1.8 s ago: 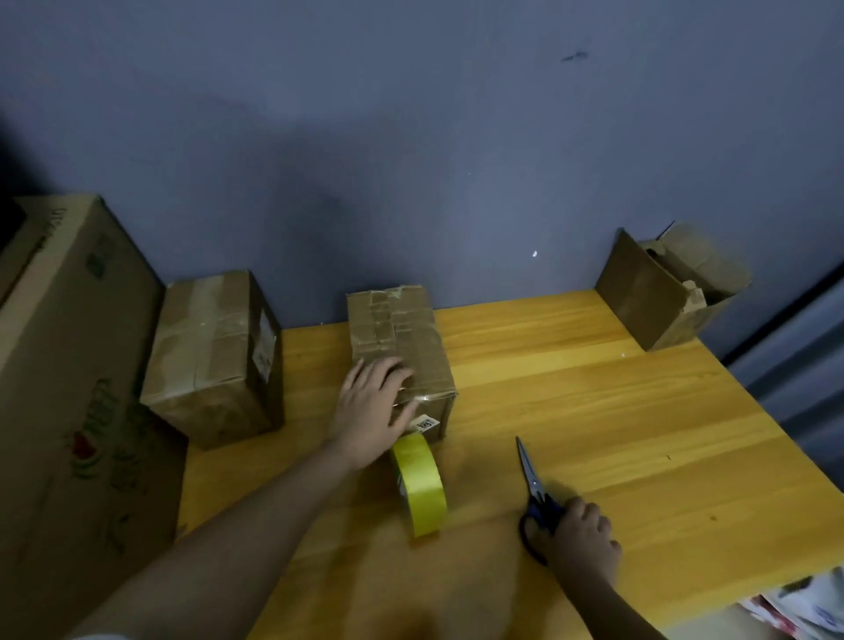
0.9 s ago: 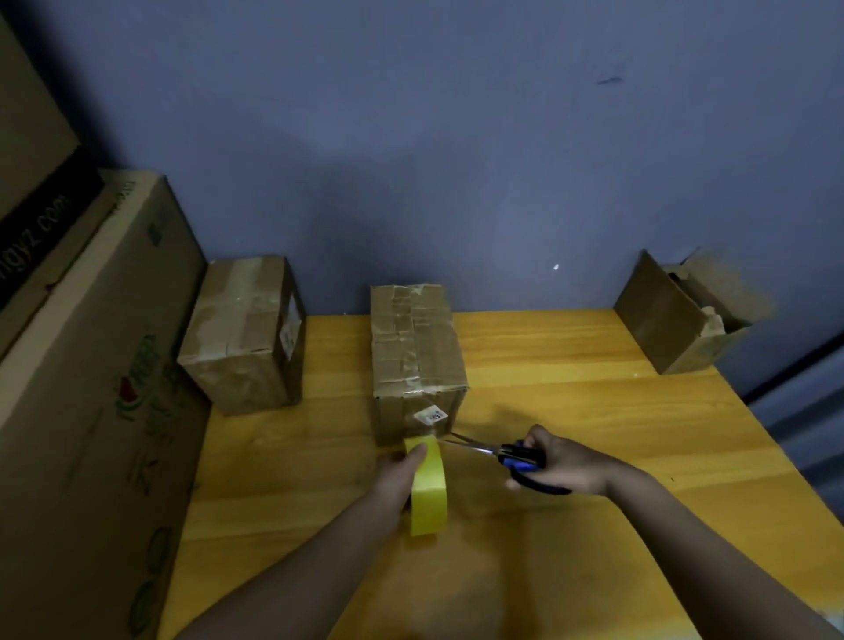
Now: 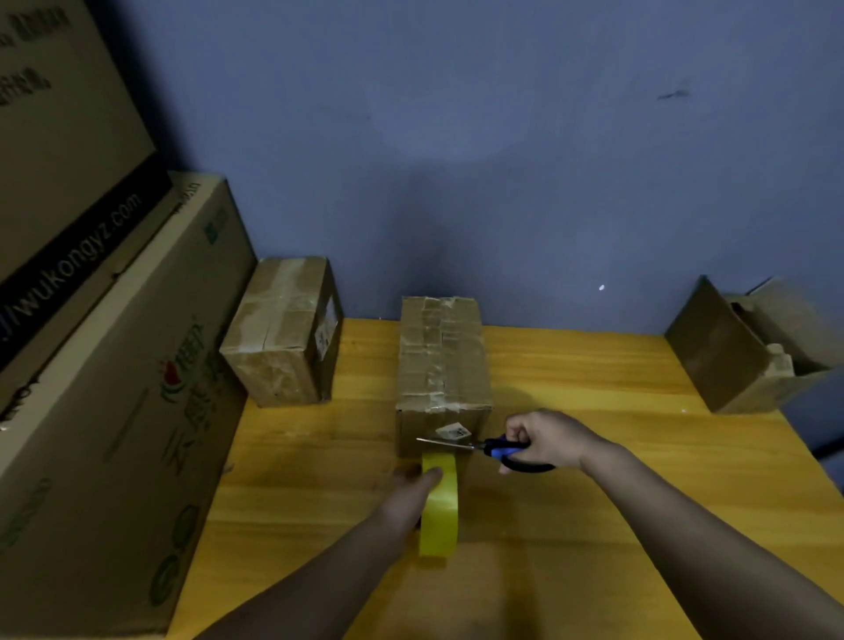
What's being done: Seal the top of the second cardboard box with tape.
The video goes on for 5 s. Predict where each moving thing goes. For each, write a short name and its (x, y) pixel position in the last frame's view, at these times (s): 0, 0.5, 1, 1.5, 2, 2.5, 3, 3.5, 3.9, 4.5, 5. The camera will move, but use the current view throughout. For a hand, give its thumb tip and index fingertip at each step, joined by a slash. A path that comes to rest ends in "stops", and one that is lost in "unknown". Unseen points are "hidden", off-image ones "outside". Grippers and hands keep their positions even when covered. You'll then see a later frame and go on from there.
small cardboard box with shipping label: (443, 372) (443, 372) (443, 372) (443, 372) (444, 366) (444, 367) (442, 366) (440, 363) (425, 356) (434, 368) (436, 360)
yellow roll of packing tape: (438, 505) (427, 536) (443, 524) (428, 525) (428, 532) stops
blue-handled scissors: (491, 450) (500, 493) (519, 554) (495, 544) stops
left hand: (441, 467)/(424, 467) (442, 522)/(426, 508) (460, 559)/(465, 517) (445, 576)/(440, 540) (451, 383)/(454, 344) (457, 398)/(457, 351) (446, 414)/(454, 350) (438, 416)/(437, 341) (465, 427)/(438, 357) (418, 427)/(445, 351) (424, 399)/(432, 328)
right hand: (496, 470)/(514, 452) (499, 513)/(516, 501) (528, 570)/(548, 554) (493, 559)/(512, 539) (444, 416)/(439, 425) (444, 429)/(440, 438) (441, 443)/(444, 449) (441, 430)/(450, 381) (467, 394)/(452, 356) (426, 397)/(451, 352) (421, 397)/(441, 339)

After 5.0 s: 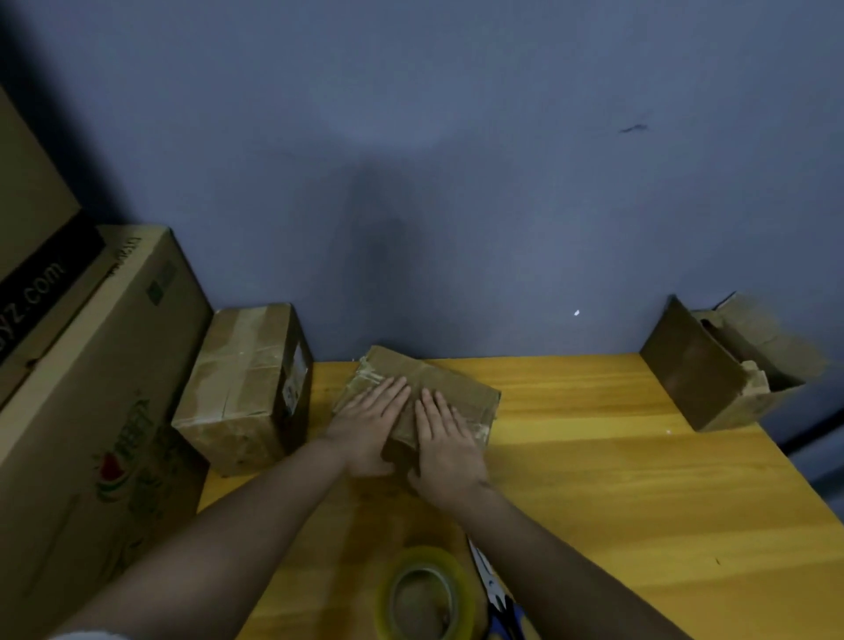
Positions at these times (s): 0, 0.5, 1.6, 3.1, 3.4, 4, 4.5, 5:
small cardboard box with shipping label: (417, 412) (414, 407) (413, 413) (417, 447) stops
yellow roll of packing tape: (425, 602) (425, 602) (425, 602) (426, 597) (425, 594) (427, 550) (412, 470) (396, 422)
left hand: (407, 458)/(410, 377) (382, 443)/(381, 361) (375, 436)/(358, 354) outside/(426, 605) outside/(425, 614) (448, 586)/(451, 571) (430, 492)/(424, 480) (422, 394)/(419, 408)
right hand: (405, 455)/(421, 389) (377, 440)/(394, 375) (435, 410)/(473, 380) (518, 479)/(502, 500) (505, 545)/(492, 560) (460, 512)/(458, 515) (442, 405)/(441, 416) (432, 347)/(429, 350)

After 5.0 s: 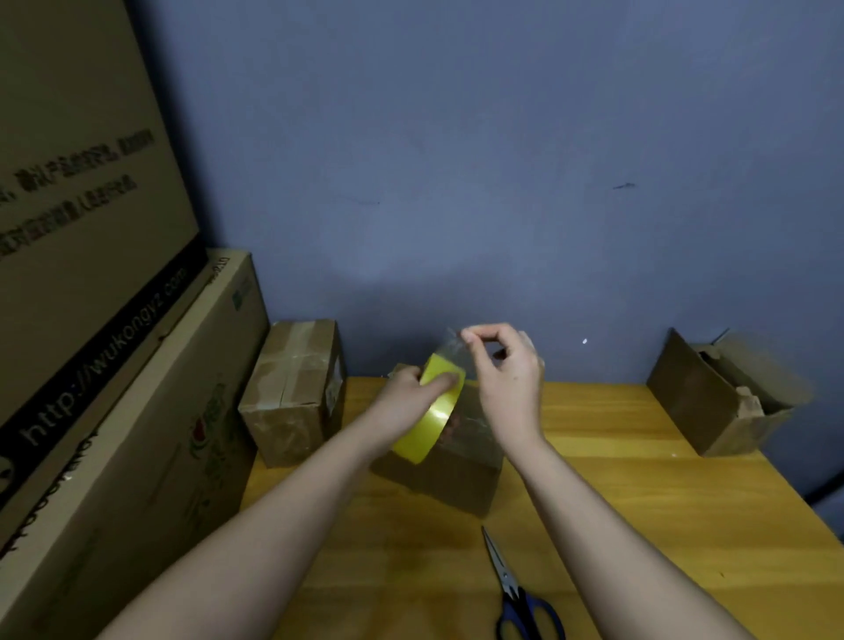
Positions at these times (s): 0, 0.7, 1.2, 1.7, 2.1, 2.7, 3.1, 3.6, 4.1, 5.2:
small cardboard box with shipping label: (448, 455) (448, 455) (448, 455) (448, 455) (448, 455) (446, 411) (442, 413) stops
yellow roll of packing tape: (427, 409) (461, 388) (430, 405) (423, 426) (427, 438) (428, 433) (424, 435) (423, 445) (416, 478) (420, 486)
left hand: (454, 374)/(451, 387) (489, 376)/(470, 371) (457, 360)/(443, 374) (437, 396)/(436, 398) (440, 402)/(446, 410) (438, 396)/(447, 406) (435, 396)/(443, 406) (432, 411)/(437, 423) (425, 438)/(432, 452) (432, 474)/(429, 467)
right hand: (465, 332)/(462, 335) (494, 309)/(497, 311) (495, 269)/(497, 274) (483, 306)/(486, 309) (460, 359)/(467, 361) (455, 388)/(458, 399) (454, 361)/(453, 367) (452, 374)/(448, 376) (445, 395)/(444, 386) (446, 455)/(433, 418)

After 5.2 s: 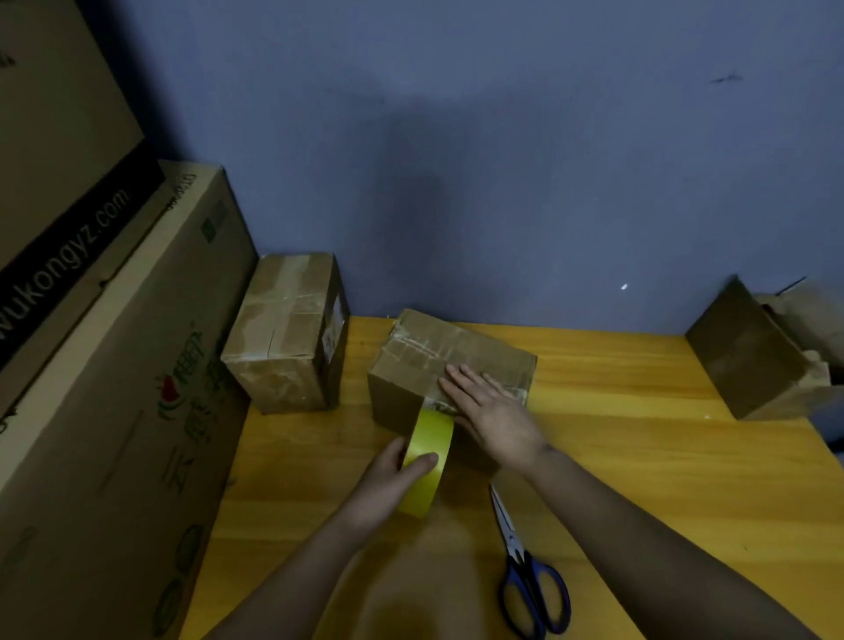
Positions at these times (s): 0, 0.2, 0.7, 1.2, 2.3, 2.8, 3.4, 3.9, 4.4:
small cardboard box with shipping label: (451, 385) (445, 389) (436, 409) (435, 419) (434, 410) (439, 409) (439, 406) (434, 403) (434, 400)
yellow roll of packing tape: (425, 461) (409, 436) (440, 346) (465, 353) (401, 376) (401, 372) (364, 387) (335, 408) (335, 422)
left hand: (439, 450)/(436, 439) (427, 411)/(426, 414) (463, 342)/(453, 296) (468, 358)/(496, 307) (424, 374)/(426, 325) (419, 365)/(396, 321) (379, 385)/(370, 343) (340, 412)/(343, 363) (330, 426)/(317, 385)
right hand: (456, 419)/(444, 378) (447, 392)/(438, 352) (462, 363)/(458, 355) (478, 382)/(470, 376) (430, 408)/(459, 353) (415, 410)/(437, 367) (410, 424)/(439, 366) (389, 420)/(408, 366) (378, 430)/(383, 377)

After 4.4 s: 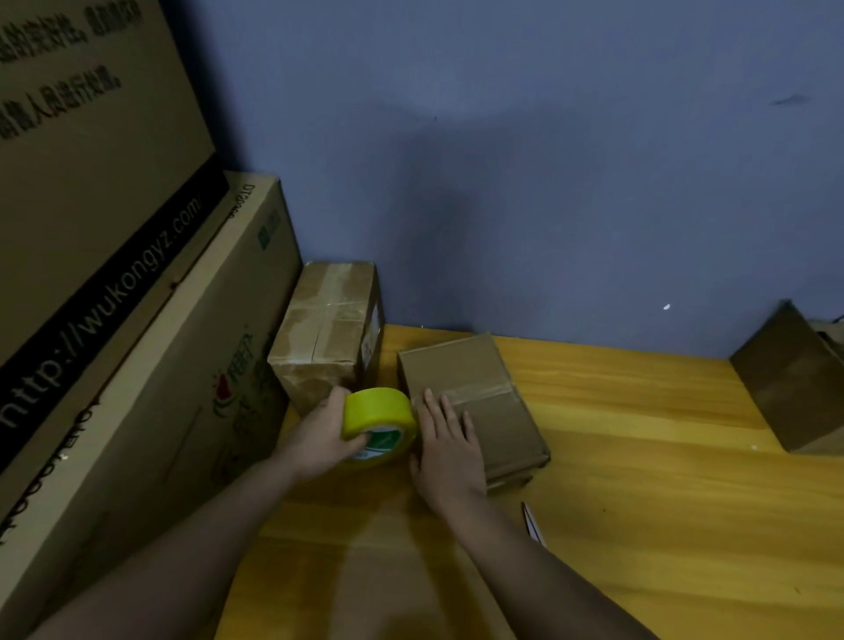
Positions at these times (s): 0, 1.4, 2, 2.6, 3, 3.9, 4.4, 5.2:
small cardboard box with shipping label: (472, 412) (514, 409) (522, 411) (519, 393) (512, 392) (515, 388) (518, 389) (513, 409)
yellow roll of packing tape: (374, 428) (561, 344) (513, 359) (446, 386) (437, 394) (440, 399) (448, 370) (565, 352)
left hand: (370, 432)/(358, 391) (582, 335)/(585, 291) (543, 352)/(567, 321) (474, 381)/(499, 358) (466, 389)/(489, 360) (448, 406)/(438, 372) (453, 371)/(432, 336) (562, 356)/(591, 310)
right hand: (415, 438)/(423, 386) (547, 385)/(550, 369) (555, 381)/(555, 363) (560, 378)/(572, 349) (501, 401)/(534, 350) (473, 397)/(482, 352) (489, 385)/(501, 337) (552, 386)/(550, 376)

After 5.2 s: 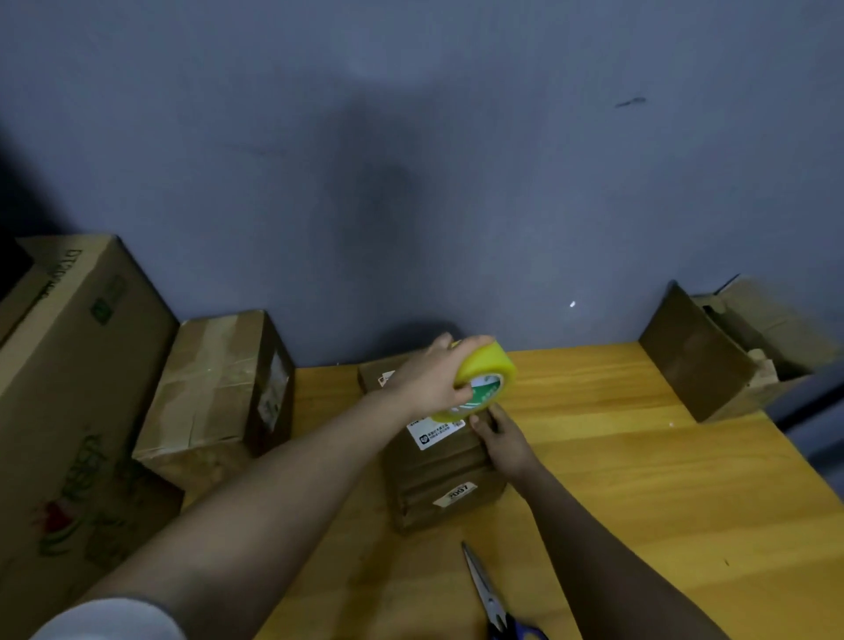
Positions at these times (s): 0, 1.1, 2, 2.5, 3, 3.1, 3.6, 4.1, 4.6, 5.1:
small cardboard box with shipping label: (435, 446) (428, 446) (428, 446) (426, 447) (423, 446) (422, 446) (418, 444) (415, 442) (415, 437) (416, 434)
yellow roll of packing tape: (472, 381) (380, 421) (385, 408) (389, 410) (356, 420) (346, 429) (312, 456) (315, 466) (314, 469) (326, 469)
left hand: (469, 386)/(490, 332) (400, 410)/(421, 369) (397, 414)/(381, 366) (387, 418)/(371, 376) (365, 419)/(363, 364) (359, 421)/(360, 368) (322, 455)/(325, 401) (314, 475)/(303, 436) (305, 483)/(301, 446) (319, 481)/(310, 443)
right hand: (470, 414)/(468, 402) (459, 413)/(465, 391) (393, 443)/(425, 401) (387, 460)/(415, 403) (382, 464)/(411, 397) (382, 466)/(411, 398) (378, 474)/(402, 399) (351, 481)/(362, 414) (358, 495)/(360, 432) (372, 471)/(418, 395)

